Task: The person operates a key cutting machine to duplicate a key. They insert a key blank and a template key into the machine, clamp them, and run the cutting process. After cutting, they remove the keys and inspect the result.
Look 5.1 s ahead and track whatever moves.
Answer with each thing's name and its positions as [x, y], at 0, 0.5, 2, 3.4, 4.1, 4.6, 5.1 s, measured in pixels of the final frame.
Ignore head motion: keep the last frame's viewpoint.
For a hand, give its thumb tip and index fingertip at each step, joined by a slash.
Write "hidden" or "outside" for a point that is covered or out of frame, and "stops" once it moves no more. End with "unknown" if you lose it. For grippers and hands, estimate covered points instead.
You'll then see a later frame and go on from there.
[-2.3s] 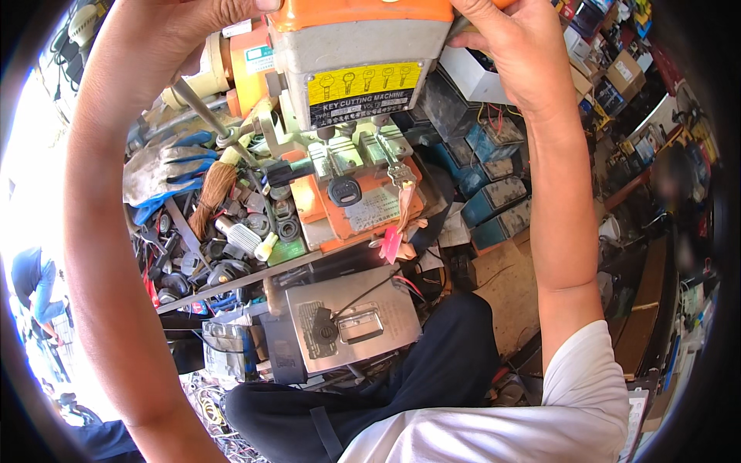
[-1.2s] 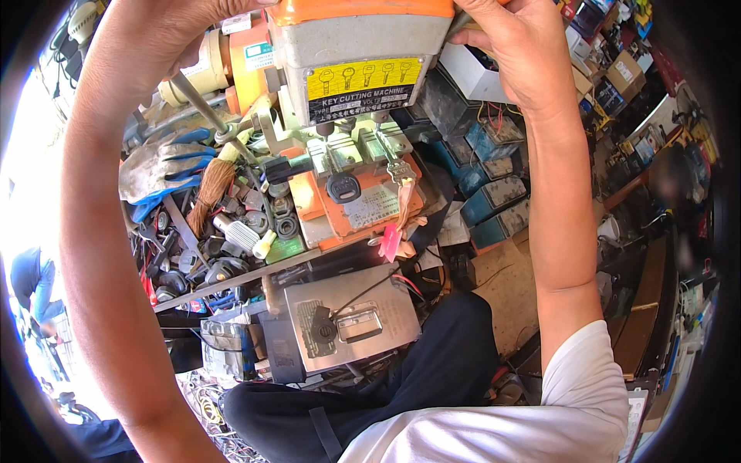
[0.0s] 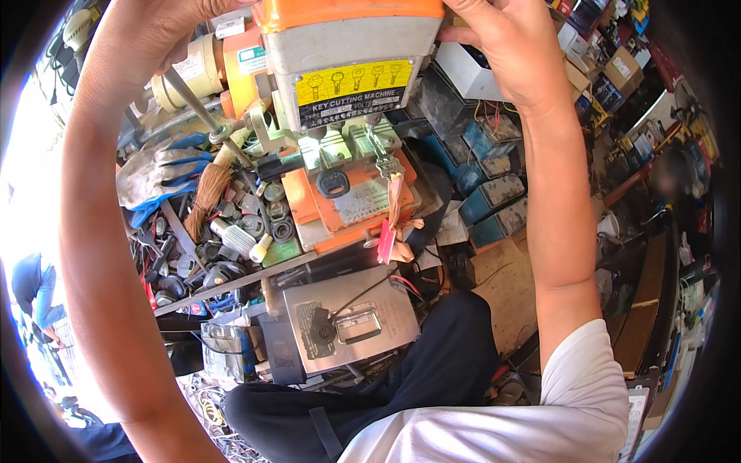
feed lever with orange grip: hidden hidden [454, 14] [454, 13] [482, 2] outside hidden

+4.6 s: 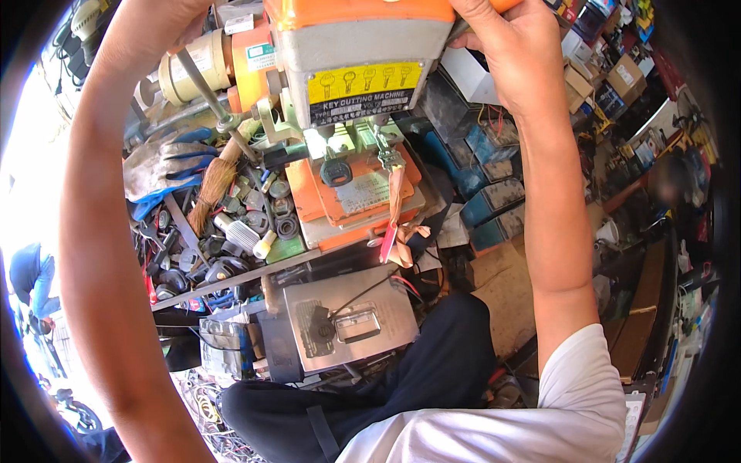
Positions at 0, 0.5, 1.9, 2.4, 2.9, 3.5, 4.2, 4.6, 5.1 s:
gray and blue work glove: [163, 167] [163, 167] [163, 167] [163, 167] [163, 167] [163, 167] [163, 167] [163, 167] [131, 179]
long carriage lever with orange knob: [195, 75] [194, 74] [196, 71] [200, 66] [198, 65] [198, 64] [172, 93] stops
feed lever with orange grip: [500, 3] hidden hidden hidden hidden [494, 2] outside stops
orange sliding carriage with key clamps: [353, 168] [351, 166] [352, 164] [354, 161] [353, 161] [350, 161] [357, 187] stops
left hand: outside outside outside outside outside outside outside/[262, 11] [268, 49]/[274, 45] [134, 220]/[128, 199]

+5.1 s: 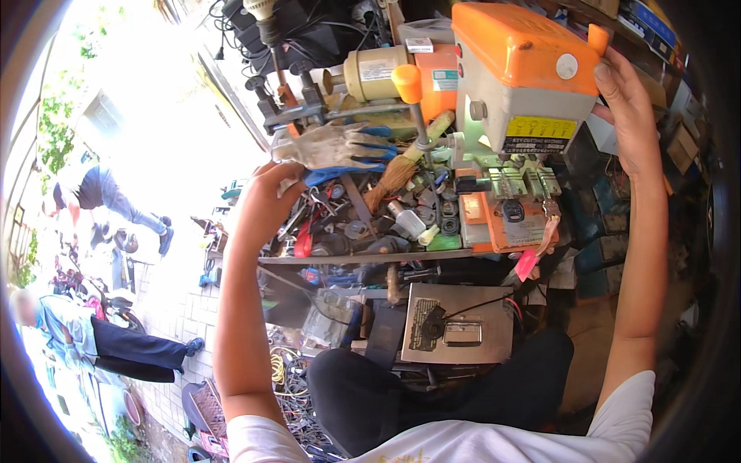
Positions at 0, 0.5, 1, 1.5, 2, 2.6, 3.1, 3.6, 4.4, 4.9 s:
gray and blue work glove: [330, 149] [312, 115] [319, 132] [342, 125] [340, 132] [334, 134] [327, 152] stops
flat metal file: hidden hidden hidden hidden hidden hidden [487, 216] [551, 195] [528, 179] [522, 177]
left hand: [304, 185]/[300, 166] [299, 122]/[301, 115] [289, 139]/[295, 114] [310, 128]/[323, 104] [315, 136]/[297, 123] [346, 168]/[344, 159] [495, 226]/[480, 215] [460, 187]/[454, 168] [465, 191]/[467, 174] [466, 189]/[467, 172]
right hand: [599, 62]/[591, 44] [595, 61]/[588, 42] [600, 64]/[593, 45] [595, 63]/[591, 45] [598, 59]/[594, 43] [580, 52]/[576, 41] [510, 245]/[499, 216] [558, 206]/[561, 187] [535, 223]/[532, 203] [527, 218]/[521, 192]

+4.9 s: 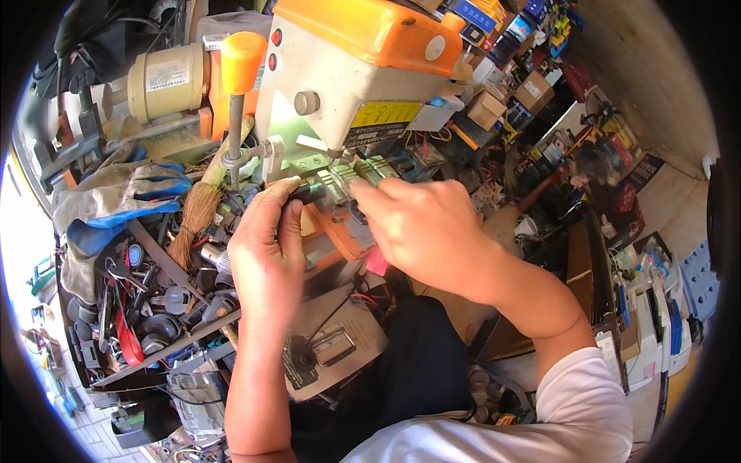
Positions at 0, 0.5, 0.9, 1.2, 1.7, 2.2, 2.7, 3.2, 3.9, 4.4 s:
black-headed key blank: [354, 207] [354, 207] [354, 207] [354, 207] [354, 207] [354, 207] [354, 207] [354, 207] [307, 190] [304, 211]
flat metal file: [360, 171] [364, 175] [360, 171] [356, 167] [353, 178] [350, 173] [344, 168] [365, 173] [320, 167] [273, 159]
left hand: [294, 202]/[290, 182] [292, 204]/[291, 184] [291, 202]/[289, 181] [290, 200]/[288, 179] [293, 202]/[290, 179] [294, 201]/[292, 178] [295, 199]/[290, 176] [283, 202]/[278, 184] [262, 202]/[286, 205] [267, 227]/[298, 225]
right hand: [377, 213]/[362, 188] [376, 208]/[368, 193] [376, 209]/[378, 201] [369, 198]/[369, 193] [379, 197]/[377, 194] [364, 196]/[371, 197] [361, 194]/[359, 183] [376, 199]/[377, 169] [344, 218]/[355, 209] [312, 196]/[294, 177]

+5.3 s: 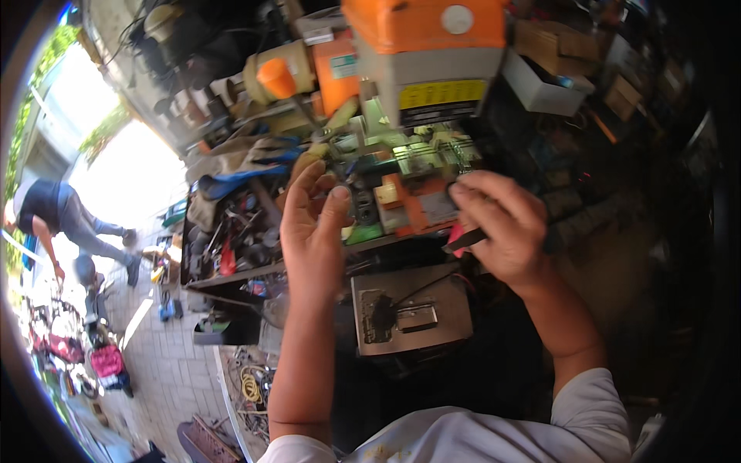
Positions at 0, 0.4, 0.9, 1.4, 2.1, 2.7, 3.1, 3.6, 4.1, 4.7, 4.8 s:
black-headed key blank: [455, 189] [425, 191] [424, 189] [424, 188] [425, 182] stops
flat metal file: [465, 241] hidden hidden hidden [368, 249] [330, 203] stops
left hand: [338, 186]/[323, 164] [357, 161]/[373, 158] [361, 161]/[377, 166] [371, 160]/[371, 174] [279, 149]/[286, 147] [317, 37]/[348, 45] [264, 11]/[310, 21] [315, 11]/outside [302, 12]/outside stops
right hand: [467, 210]/[457, 188] [440, 214]/[432, 197] [445, 198]/[422, 165] [430, 222]/[424, 162] [369, 282]/[378, 250] [492, 25]/outside [468, 13]/outside outside/[494, 16] [495, 3]/[509, 25] [494, 2]/[501, 17] [492, 0]/[495, 14]

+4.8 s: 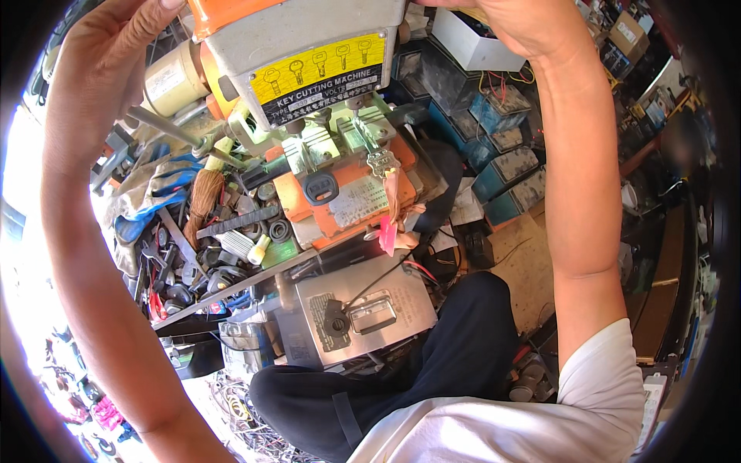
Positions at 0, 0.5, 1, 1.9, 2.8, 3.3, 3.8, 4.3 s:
left hand: [153, 17]/outside [151, 22]/outside outside outside outside outside [168, 20]/outside [158, 27]/outside
right hand: outside outside outside outside outside outside [395, 69]/[405, 19] [397, 196]/[380, 151]

